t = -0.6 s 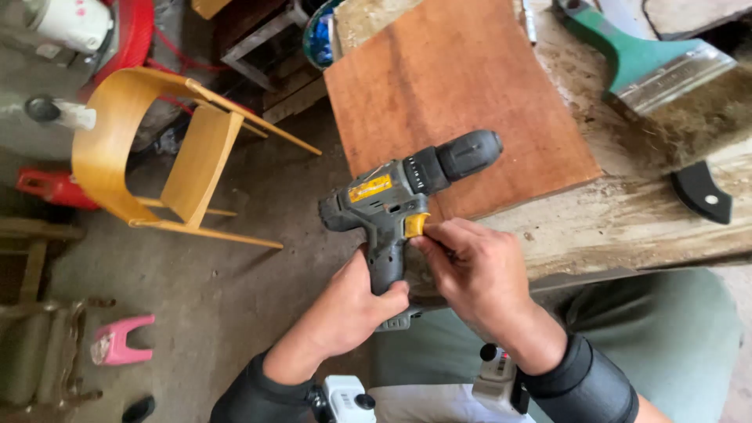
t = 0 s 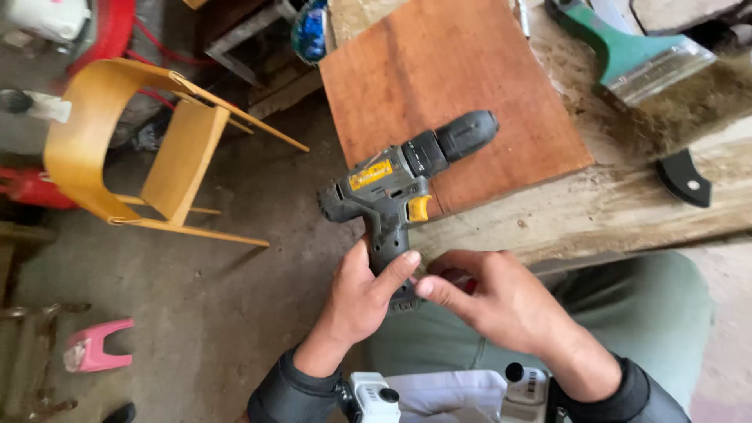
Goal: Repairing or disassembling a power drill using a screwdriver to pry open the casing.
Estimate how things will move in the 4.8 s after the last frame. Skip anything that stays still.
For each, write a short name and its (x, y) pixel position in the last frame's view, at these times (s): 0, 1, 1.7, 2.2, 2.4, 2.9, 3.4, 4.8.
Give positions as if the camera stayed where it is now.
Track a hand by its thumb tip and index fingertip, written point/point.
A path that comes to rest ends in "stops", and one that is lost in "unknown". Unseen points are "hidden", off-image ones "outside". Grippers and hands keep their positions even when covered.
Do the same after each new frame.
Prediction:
grey and yellow cordless drill: (391, 194) (393, 196) (401, 198) (384, 201) (368, 196) (364, 180) (341, 240) (340, 233)
small red-handled screwdriver: (456, 282) (473, 284) (491, 291) (513, 274) (511, 270) (484, 230) (379, 176) (485, 155)
left hand: (412, 259)/(406, 253) (405, 277)/(433, 290) (384, 289)/(384, 255) (454, 249)/(452, 248) (447, 211)/(441, 214) (458, 228)/(450, 194) (370, 231)/(334, 148) (376, 271)/(348, 180)
right hand: (419, 279)/(430, 277) (452, 247)/(464, 280) (464, 250)/(480, 282) (483, 234)/(489, 255) (475, 223)/(494, 243) (467, 206)/(488, 235) (342, 232)/(336, 152) (432, 211)/(417, 149)

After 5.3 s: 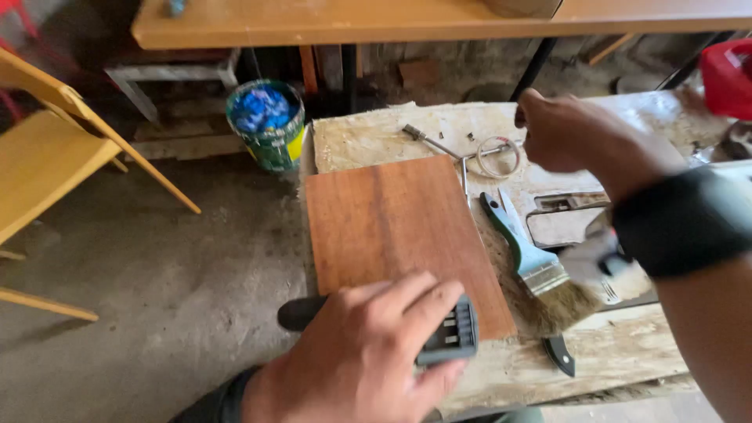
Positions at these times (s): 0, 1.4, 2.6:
grey and yellow cordless drill: (405, 325) (445, 197) (470, 234)
left hand: (455, 367)/(454, 279) (490, 220)/(468, 177) (507, 254)/(482, 212)
right hand: (532, 135)/(527, 115) (452, 159)/(455, 162) (466, 184)/(470, 184)

